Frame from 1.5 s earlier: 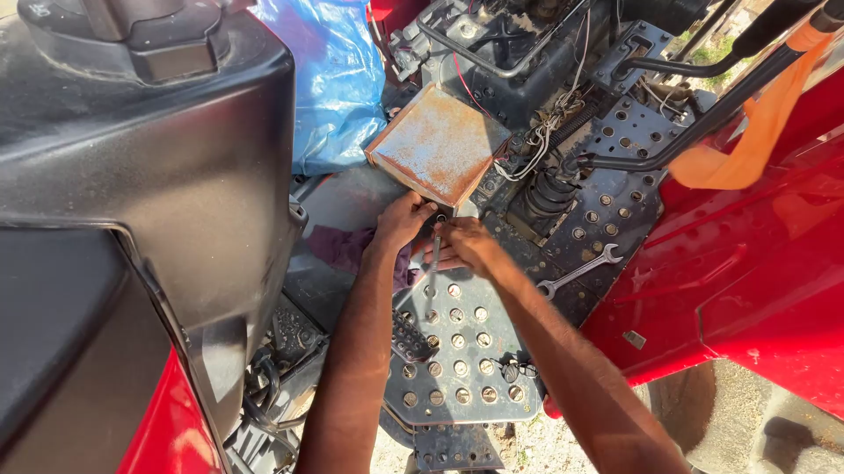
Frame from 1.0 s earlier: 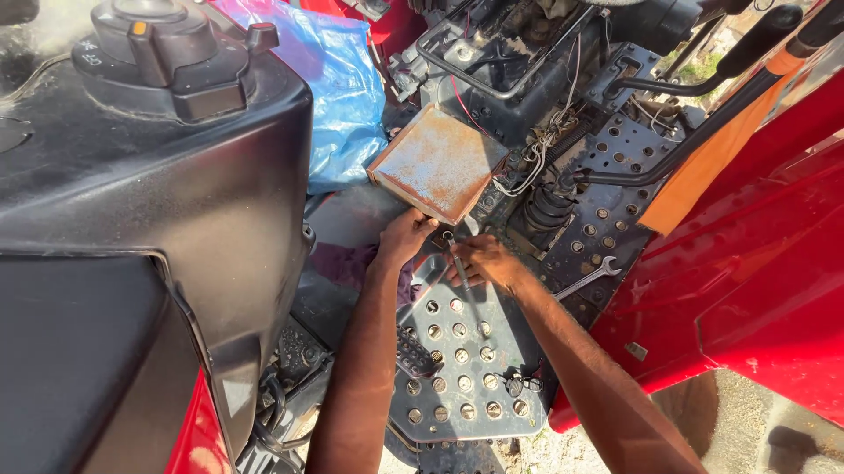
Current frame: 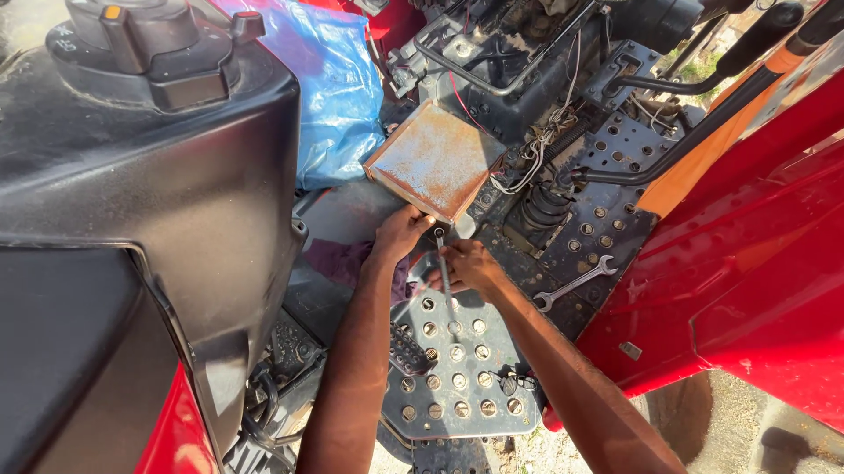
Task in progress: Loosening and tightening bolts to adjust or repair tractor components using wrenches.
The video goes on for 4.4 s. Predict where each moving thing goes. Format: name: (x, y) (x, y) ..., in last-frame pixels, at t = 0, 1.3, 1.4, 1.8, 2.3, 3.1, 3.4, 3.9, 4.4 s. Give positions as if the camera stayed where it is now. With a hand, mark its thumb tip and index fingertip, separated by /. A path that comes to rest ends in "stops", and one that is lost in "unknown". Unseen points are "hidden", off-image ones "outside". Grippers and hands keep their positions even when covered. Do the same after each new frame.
offset ring spanner: (446, 282) (481, 278) (481, 305) (475, 316) (463, 314) stops
small bolt: hidden hidden hidden hidden (432, 236) (429, 230) (429, 224) (453, 245) hidden
left hand: (432, 220)/(421, 220) (440, 241)/(425, 220) (432, 239)/(422, 225) (431, 240)/(418, 231) (438, 240)/(419, 226) (436, 235)/(419, 227) (437, 226)/(422, 222) (445, 211)/(430, 217) (474, 215)/(458, 195)
right hand: (442, 244)/(434, 257) (472, 254)/(472, 266) (471, 269)/(470, 278) (466, 284)/(474, 287) (467, 287)/(476, 287) (472, 284)/(477, 282) (470, 285)/(476, 284) (483, 259)/(485, 261) (503, 308)/(512, 309)

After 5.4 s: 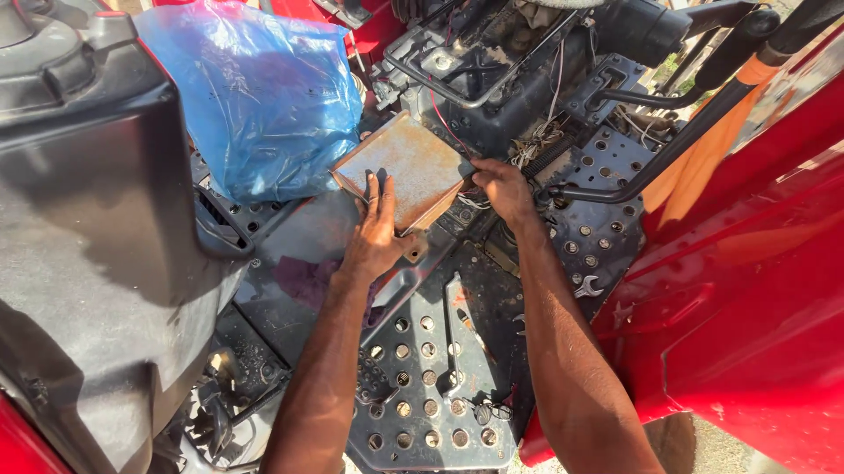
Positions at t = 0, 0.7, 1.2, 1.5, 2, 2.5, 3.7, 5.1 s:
rusty metal box: (404, 171) (392, 170) (393, 175) (390, 175) (389, 176) (390, 178) (395, 187) (402, 179)
blue plastic bag: (261, 103) (261, 103) (246, 82) (234, 109) (225, 103) (222, 96) (259, 92) (259, 92)
left hand: (416, 240)/(386, 174) (408, 241)/(340, 187) (324, 180)/(295, 141) (247, 189)/(246, 188) (283, 176)/(275, 157) (289, 158)/(270, 142) (328, 134)/(326, 123) (424, 233)/(411, 192)
right hand: (476, 177)/(471, 162) (425, 145)/(426, 144) (426, 140)/(424, 139) (422, 141)/(422, 140) (421, 143)/(419, 143) (420, 143)/(415, 135) (428, 146)/(417, 122) (413, 132)/(402, 116)

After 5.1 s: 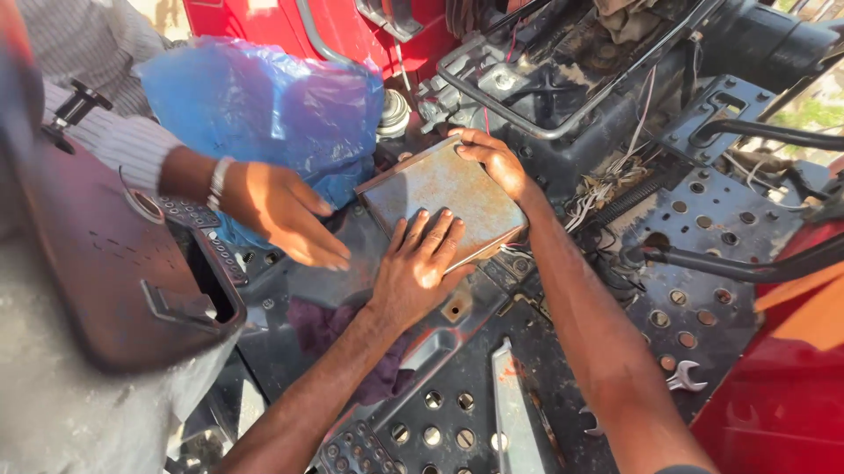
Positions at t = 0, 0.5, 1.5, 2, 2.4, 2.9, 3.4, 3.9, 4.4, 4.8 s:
rusty metal box: (444, 204) (447, 211) (448, 197) (437, 195) (429, 189) (426, 190) (422, 186) (424, 186) (429, 184) (434, 181)
white wire bundle: (601, 187) (601, 187) (601, 187) (601, 187) (601, 187) (601, 187) (601, 187) (601, 187) (601, 187) (621, 159)
left hand: (467, 271)/(455, 222) (451, 283)/(381, 228) (436, 271)/(405, 234) (416, 269)/(393, 223) (411, 266)/(378, 238) (402, 265)/(373, 232) (394, 284)/(378, 264) (395, 279)/(374, 258) (425, 274)/(412, 251) (425, 264)/(417, 247)
right hand: (461, 153)/(450, 135) (464, 152)/(450, 133) (469, 147)/(459, 127) (464, 146)/(460, 127) (556, 167)/(568, 150) (531, 258)/(543, 244) (538, 261)/(536, 259) (528, 277)/(531, 269) (486, 139)/(497, 127) (584, 168)/(617, 158)

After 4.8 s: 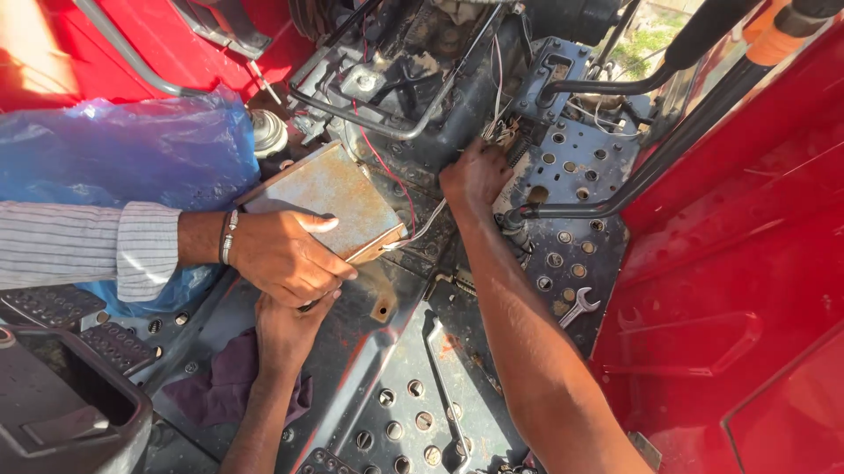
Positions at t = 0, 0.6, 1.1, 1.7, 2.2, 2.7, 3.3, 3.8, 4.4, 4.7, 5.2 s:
purple rag: (224, 386) (224, 386) (224, 386) (224, 386) (224, 386) (224, 386) (224, 386) (236, 363) outside outside hidden
white wire bundle: (492, 140) (457, 158) (457, 174) (479, 174) stops
left hand: (339, 294)/(327, 279) (340, 290)/(324, 278) (340, 288)/(324, 278) (343, 297)/(323, 287) (346, 313)/(314, 276) (328, 310)/(309, 272) (330, 300)/(309, 263) (266, 337)/(222, 322) (253, 452)/(229, 435) outside outside
right hand: (463, 156)/(488, 140) (451, 153)/(467, 143) (479, 147)/(513, 118) (328, 143)/(325, 132) (340, 145)/(329, 145) (350, 140)/(340, 139) (366, 140)/(362, 140) (429, 229)/(440, 203) (394, 219)/(380, 206) (326, 312)/(300, 300) unknown

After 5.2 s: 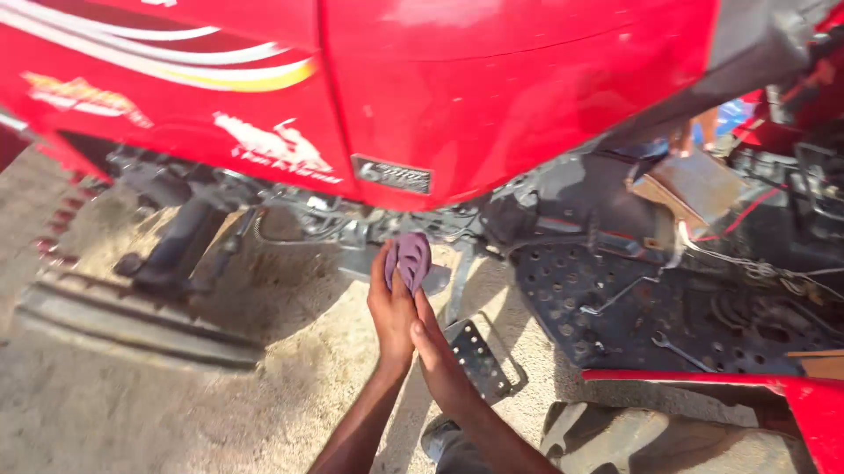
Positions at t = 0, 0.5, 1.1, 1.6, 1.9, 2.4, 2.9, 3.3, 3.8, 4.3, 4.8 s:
purple rag: (409, 261) outside outside outside outside outside outside outside outside outside outside
left hand: (407, 270)/(402, 245) outside outside outside outside outside outside outside outside outside outside
right hand: (418, 321)/(415, 288) outside outside outside outside outside outside outside outside outside outside

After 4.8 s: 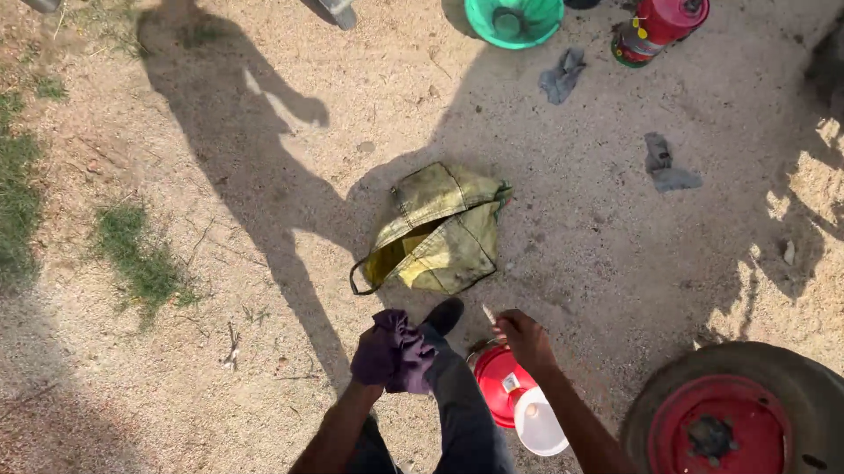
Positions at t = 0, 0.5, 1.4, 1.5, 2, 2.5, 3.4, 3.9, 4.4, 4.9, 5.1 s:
purple rag: (394, 353) (404, 250) (413, 208) (426, 199) (599, 409) outside outside outside outside outside outside
long-handled socket wrench: hidden hidden (459, 206) (468, 199) (721, 424) outside outside outside outside outside outside
left hand: (394, 328)/(404, 313) (402, 238)/(395, 226) (406, 201)/(409, 192) (417, 194)/(420, 181) (572, 389)/(619, 372) outside outside outside outside outside outside
right hand: (502, 321)/(499, 320) (431, 233)/(433, 230) (456, 209)/(463, 206) (466, 202)/(470, 201) (707, 429)/(731, 416) outside unknown

